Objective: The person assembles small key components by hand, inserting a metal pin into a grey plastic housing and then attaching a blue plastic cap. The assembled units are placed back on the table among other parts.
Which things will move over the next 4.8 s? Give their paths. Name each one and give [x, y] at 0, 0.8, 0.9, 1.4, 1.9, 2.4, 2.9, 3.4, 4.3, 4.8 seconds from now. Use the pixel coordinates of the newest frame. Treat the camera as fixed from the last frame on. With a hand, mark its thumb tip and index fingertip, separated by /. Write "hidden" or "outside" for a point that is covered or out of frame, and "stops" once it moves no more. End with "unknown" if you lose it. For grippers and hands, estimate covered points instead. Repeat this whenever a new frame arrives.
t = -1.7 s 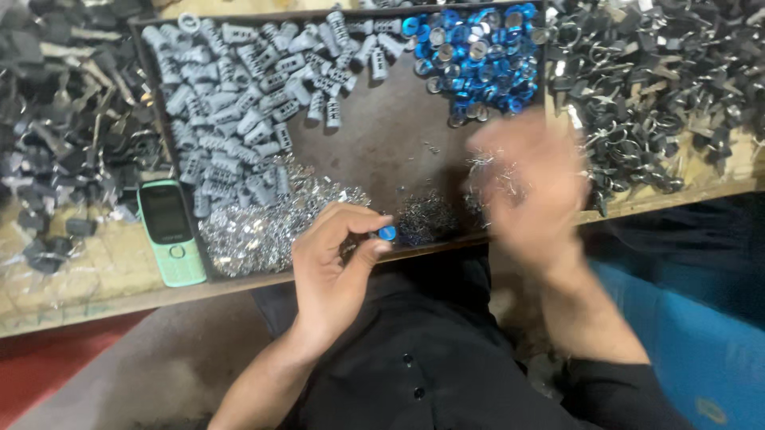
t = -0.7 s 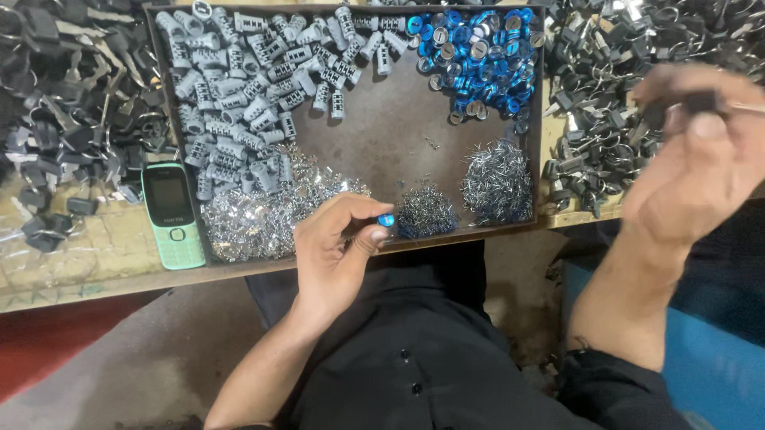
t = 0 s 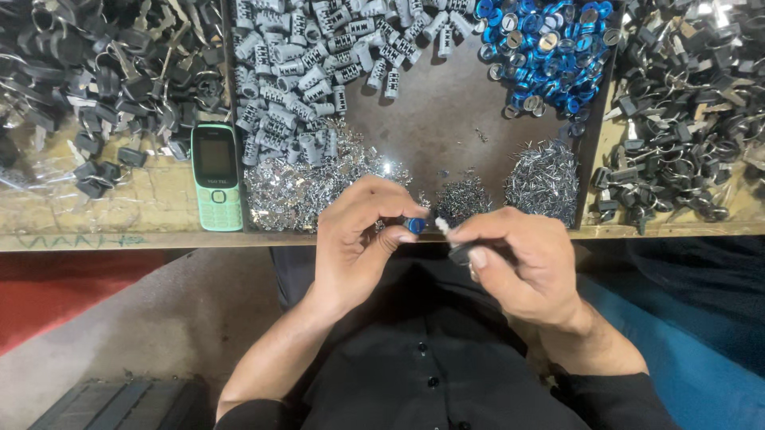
grey lock cylinder with blue cap: [412, 225] [417, 158] [420, 110] [420, 86] stops
black-headed keys on a ring: [476, 247] [469, 159] [458, 112] [451, 76] stops
small metal plate and pin: hidden hidden hidden hidden [370, 189] [377, 244] [398, 245] [389, 224] [413, 239] [418, 235]
left hand: [418, 232]/[420, 210] [394, 204]/[375, 157] [359, 183]/[344, 155] [310, 177]/[305, 168] [321, 227]/[317, 217] [372, 249]/[372, 238] [395, 258]/[387, 252] [386, 228]/[380, 229] [405, 245]/[403, 245] [414, 236]/[408, 242]
right hand: [470, 248]/[456, 236] [438, 158]/[441, 144] [438, 117]/[441, 102] [367, 184]/[355, 164] [381, 196]/[371, 184] [388, 252]/[384, 233] [403, 254]/[404, 242] [460, 143]/[460, 136] [421, 239]/[428, 232] [430, 235]/[429, 224]

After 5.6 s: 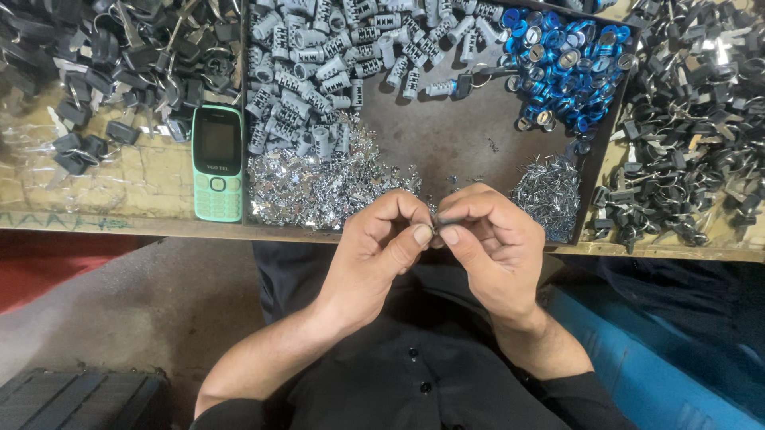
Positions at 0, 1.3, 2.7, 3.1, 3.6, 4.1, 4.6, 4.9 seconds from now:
grey plastic housing: hidden hidden hidden [344, 72] [435, 219] [444, 232] [441, 241] [448, 237]
small metal plate and pin: [434, 231] [467, 244] [396, 225] [367, 219] [419, 222] [434, 236] hidden hidden
left hand: [426, 231]/[425, 233] [457, 240]/[456, 242] [391, 225]/[388, 227] [364, 225]/[360, 224] [413, 225]/[410, 224] [429, 237]/[418, 239] [431, 250]/[414, 242] [439, 242]/[423, 235]
right hand: [448, 229]/[446, 215] [489, 243]/[498, 238] [426, 104]/[438, 75] [363, 75]/[351, 51] [445, 220]/[450, 198] [452, 227]/[442, 208] [456, 232]/[441, 216] [458, 230]/[449, 213]

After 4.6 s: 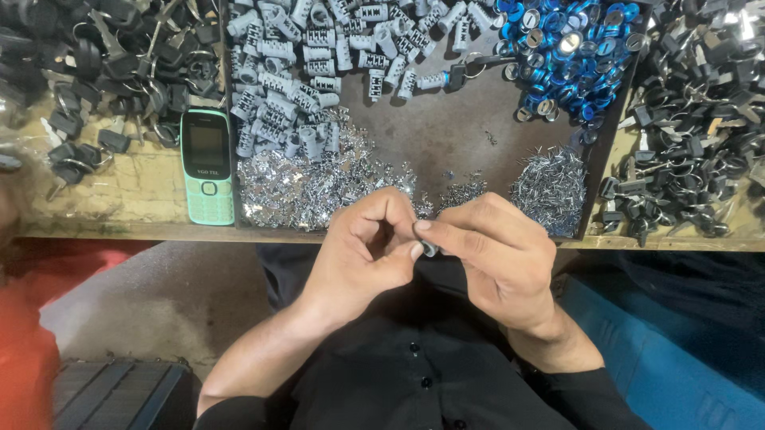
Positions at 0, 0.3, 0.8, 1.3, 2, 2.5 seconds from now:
grey plastic housing: [428, 245] [435, 241] [432, 241] [416, 213] [411, 224] [410, 244]
blue plastic cap: hidden hidden hidden hidden [427, 221] [416, 244]
left hand: [419, 253]/[400, 246] [427, 245]/[409, 239] [423, 242]/[405, 242] [417, 225]/[410, 224] [416, 237]/[410, 230] [416, 258]/[396, 210]
right hand: [443, 235]/[425, 221] [446, 232]/[435, 217] [440, 236]/[434, 220] [419, 242]/[434, 206] [440, 222]/[428, 204] [426, 300]/[426, 245]

